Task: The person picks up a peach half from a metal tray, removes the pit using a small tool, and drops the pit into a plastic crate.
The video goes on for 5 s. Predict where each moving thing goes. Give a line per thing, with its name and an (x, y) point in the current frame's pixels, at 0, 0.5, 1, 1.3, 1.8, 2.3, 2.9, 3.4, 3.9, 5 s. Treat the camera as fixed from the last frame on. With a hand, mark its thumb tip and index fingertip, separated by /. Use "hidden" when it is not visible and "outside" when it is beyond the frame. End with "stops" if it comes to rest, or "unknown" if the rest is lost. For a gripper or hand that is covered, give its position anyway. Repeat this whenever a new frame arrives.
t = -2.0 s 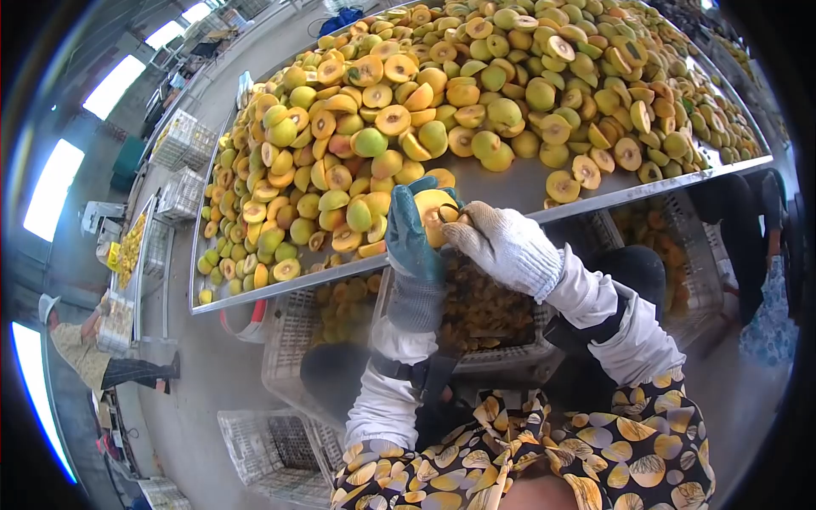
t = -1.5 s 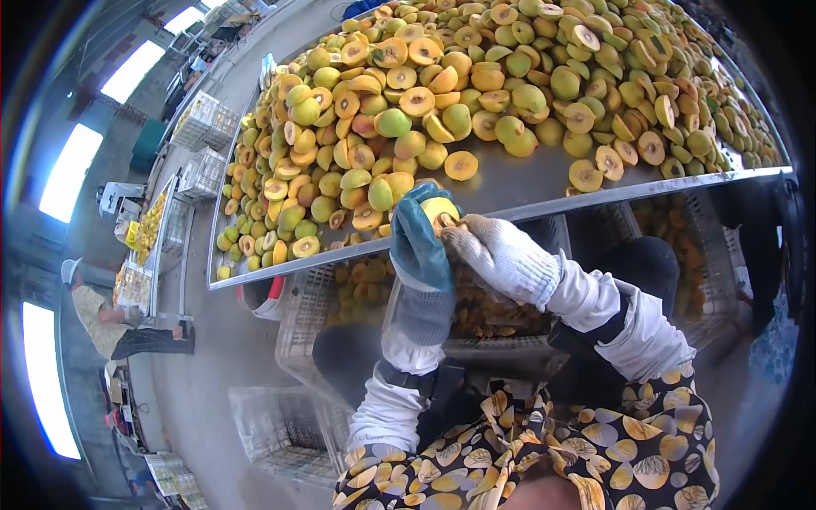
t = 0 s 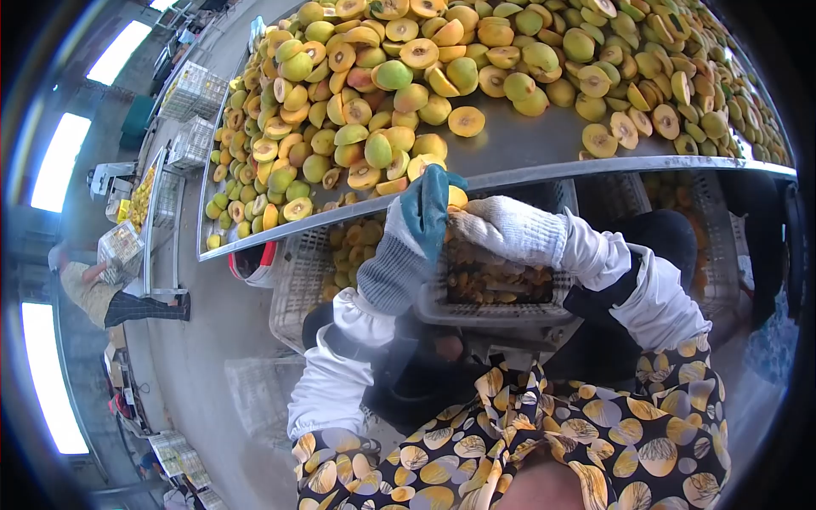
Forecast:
small pitting tool: (454, 213) (454, 211) (483, 223) (466, 204) (448, 191) (449, 190) (467, 204) (486, 236) (469, 231) (464, 200)
peach half: (377, 150) (377, 150) (377, 150) (353, 164) (434, 187) (438, 182) (456, 187) (473, 195) (414, 225) hidden
peach half: (363, 176) (363, 176) (363, 176) (363, 176) (363, 176) (363, 176) (363, 176) (363, 176) (363, 176) (426, 197)
peach pit: hidden hidden hidden hidden (439, 193) (444, 190) hidden hidden (454, 229) hidden
left hand: (442, 177)/(455, 186) (446, 183)/(444, 167) (346, 187)/(324, 193) (368, 164)/(348, 162) (427, 182)/(421, 161) (395, 172)/(427, 153) (433, 183)/(444, 165) (442, 172)/(475, 180) (388, 194)/(415, 197) (413, 180)/(423, 161)
right hand: (451, 218)/(462, 239) (446, 226)/(450, 226) (483, 242)/(497, 226) (467, 218)/(480, 222) (449, 207)/(471, 208) (448, 207)/(469, 211) (459, 208)/(467, 238) (477, 205)/(481, 256) (468, 247)/(483, 226) (453, 215)/(471, 217)

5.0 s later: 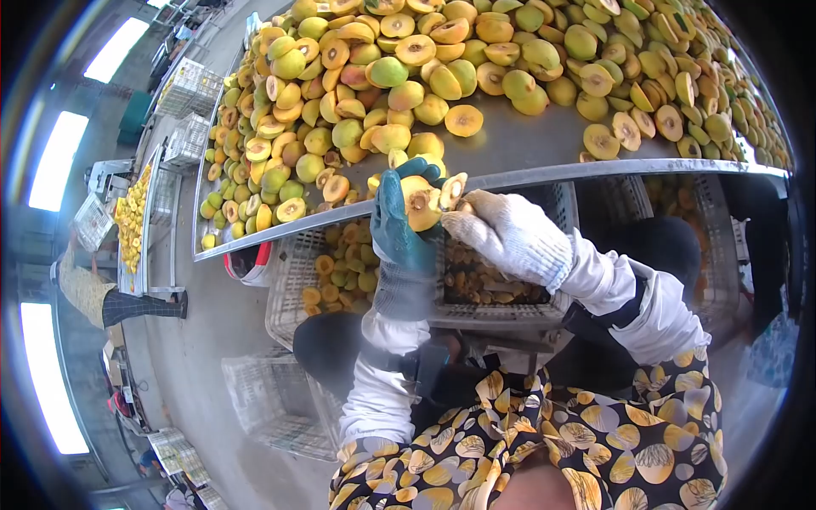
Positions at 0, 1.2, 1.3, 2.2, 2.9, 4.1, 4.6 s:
small pitting tool: (459, 205) (468, 235) (452, 232) (443, 201) (442, 204) (490, 211) (450, 178)
peach half: (420, 203) (450, 200) (432, 210) hidden hidden hidden hidden
peach half: (337, 189) (337, 189) (337, 189) (424, 189) (435, 190) hidden hidden
peach half: (382, 187) (382, 187) (382, 187) (382, 187) (382, 187) (387, 167) (361, 168)
left hand: (406, 185)/(417, 164) (429, 182)/(458, 183) (403, 172)/(448, 180) (395, 169)/(422, 152) (408, 183)/(442, 169) (396, 174)/(366, 173) (347, 144)/(347, 151)
right hand: (448, 221)/(466, 223) (460, 208)/(473, 257) (448, 255)/(469, 270) (444, 215)/(454, 229) (443, 202)/(458, 251) (488, 225)/(515, 222) (445, 192)/(448, 214)

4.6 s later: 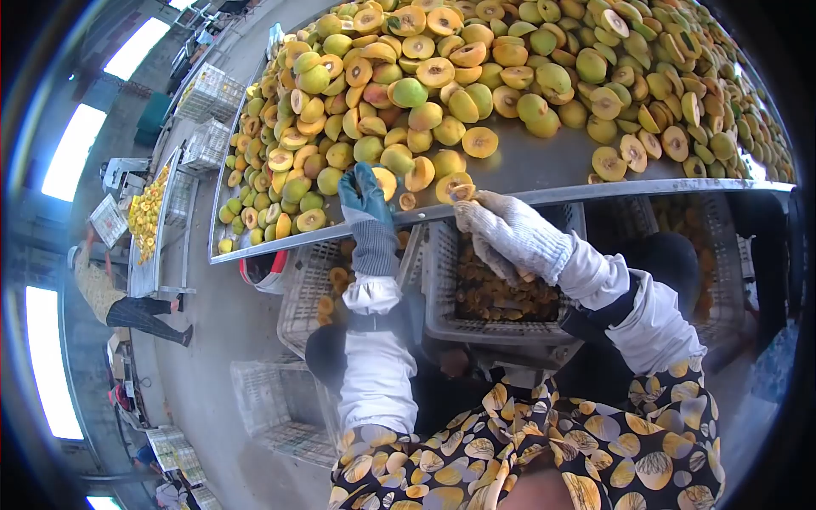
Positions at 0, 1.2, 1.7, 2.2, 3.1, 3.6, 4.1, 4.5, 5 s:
small pitting tool: (465, 196) (483, 244) (499, 261) (504, 179) (464, 216) (471, 219) (487, 215) (494, 216) (495, 216)
peach half: (381, 184) (466, 209) hidden hidden hidden hidden hidden hidden hidden
peach half: (420, 175) (420, 175) (420, 175) (453, 168) (453, 206) (464, 201) (506, 197) (522, 199) (524, 202)
left hand: (369, 160)/(368, 167) (435, 190)/(474, 195) (384, 201)/(369, 210) (454, 174)/(435, 161) (423, 196)/(446, 188) (443, 204)/(452, 188) (462, 202)/(471, 180) (465, 207)/(478, 180) (474, 196)/(491, 184)
right hand: (461, 210)/(462, 230) (476, 213)/(485, 262) (497, 276)/(519, 267) (489, 191)/(496, 215) (468, 218)/(469, 251) (469, 223)/(484, 265) (485, 216)/(495, 256) (499, 215)/(506, 260) (497, 217)/(508, 258)

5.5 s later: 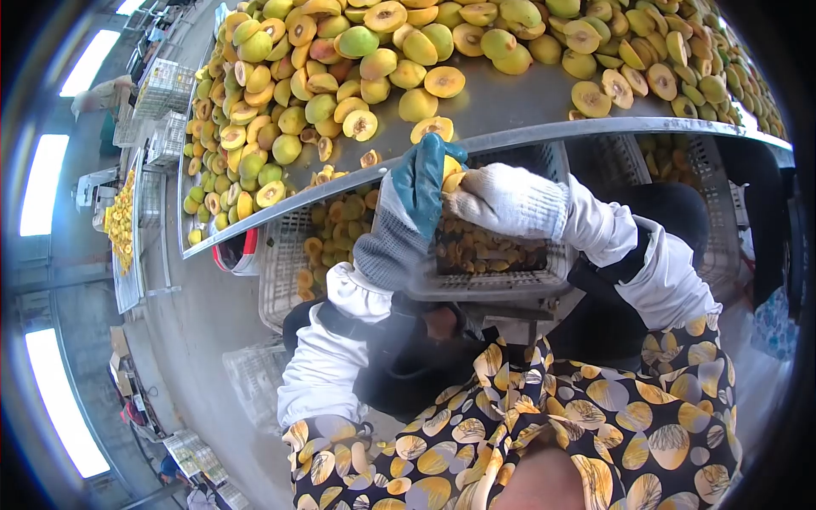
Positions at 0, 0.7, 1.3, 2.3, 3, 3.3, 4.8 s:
small pitting tool: (454, 186) (554, 199) (516, 190) (451, 189) (462, 181) (487, 205) (490, 139)
peach half: (361, 125) (373, 108) (420, 198) (439, 186) (459, 173) (462, 163) hidden
left hand: (431, 141)/(460, 159) (386, 111)/(351, 110) (422, 176)/(430, 165) (391, 176)/(447, 161) (417, 138)/(476, 157) (423, 120)/(486, 156) (436, 102)/(447, 93)
right hand: (448, 206)/(472, 201) (562, 217)/(563, 183) (506, 210)/(523, 195) (453, 208)/(473, 198) (464, 188)/(478, 232) (482, 178)/(492, 226) (486, 155)/(494, 153)

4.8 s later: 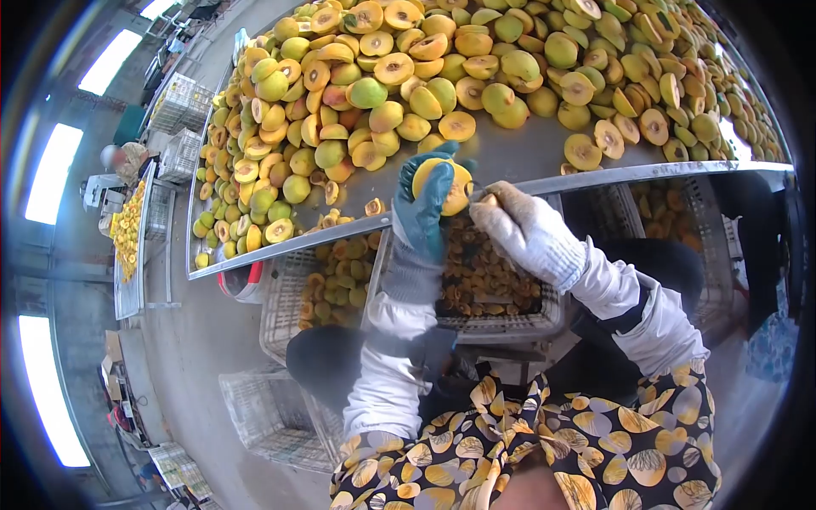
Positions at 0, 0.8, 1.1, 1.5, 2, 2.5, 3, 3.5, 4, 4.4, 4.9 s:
small pitting tool: (482, 199) (457, 213) (461, 220) (464, 222) (481, 251) (493, 230) (505, 208) (515, 189) hidden hidden hidden
peach half: (442, 186) (452, 206) (456, 210) (462, 209) (467, 214) (337, 250) hidden hidden hidden hidden hidden
white-handled knife: hidden hidden hidden hidden hidden hidden hidden (496, 226) (555, 142) hidden hidden
peach pit: (453, 191) (451, 215) hidden hidden hidden (481, 247) hidden hidden hidden hidden hidden
left hand: (434, 165)/(446, 154) (421, 191)/(446, 181) (428, 187)/(456, 187) (434, 188)/(461, 189) (435, 195)/(475, 192) (338, 235)/(330, 212) (265, 282)/(263, 273) (375, 191)/(375, 191) (447, 165)/(431, 140) (459, 169)/(450, 134) (416, 177)/(404, 148)
right hand: (477, 215)/(485, 210) (459, 227)/(473, 242) (457, 225)/(463, 238) (469, 228)/(474, 253) (478, 224)/(483, 269) (523, 270)/(527, 261) (494, 302)/(497, 301) (491, 223)/(493, 216) (578, 141)/(585, 142) (548, 161)/(556, 149) (544, 135)/(553, 139)

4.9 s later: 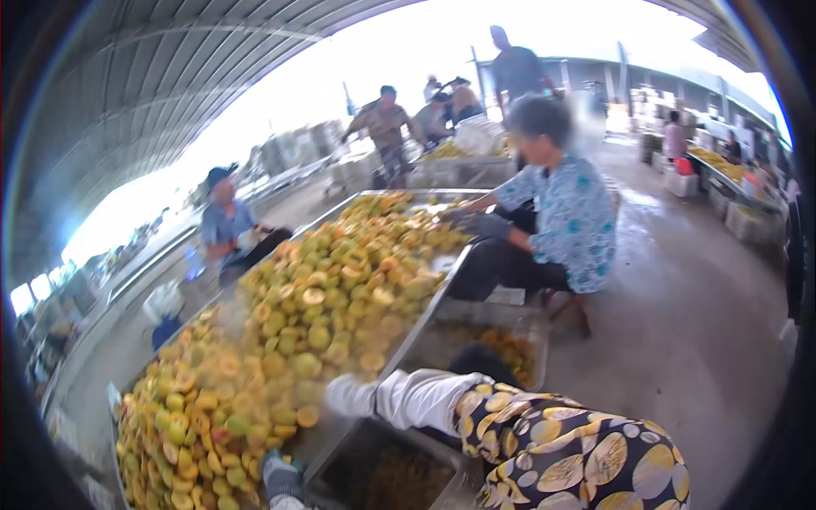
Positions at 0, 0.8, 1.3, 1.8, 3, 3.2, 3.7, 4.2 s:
small pitting tool: hidden (294, 427) (299, 438) (298, 436) (357, 474) (350, 469) (329, 455) (306, 437)
peach half: hidden hidden hidden (267, 433) (267, 433) (272, 434) (287, 437) (302, 440)
left hand: (296, 462)/(278, 450) (251, 440)/(263, 424) (265, 437)/(285, 427) (270, 436)/(287, 428) (258, 487)/(251, 498) (259, 475)/(255, 480) (299, 434)/(293, 426) (268, 447)/(293, 430)
right hand: (337, 389)/(342, 387) (294, 443)/(303, 432) (303, 443)/(315, 440) (297, 434)/(324, 454) (358, 480)/(368, 469) (358, 476)/(358, 474) (303, 437)/(302, 432) (314, 446)/(327, 437)

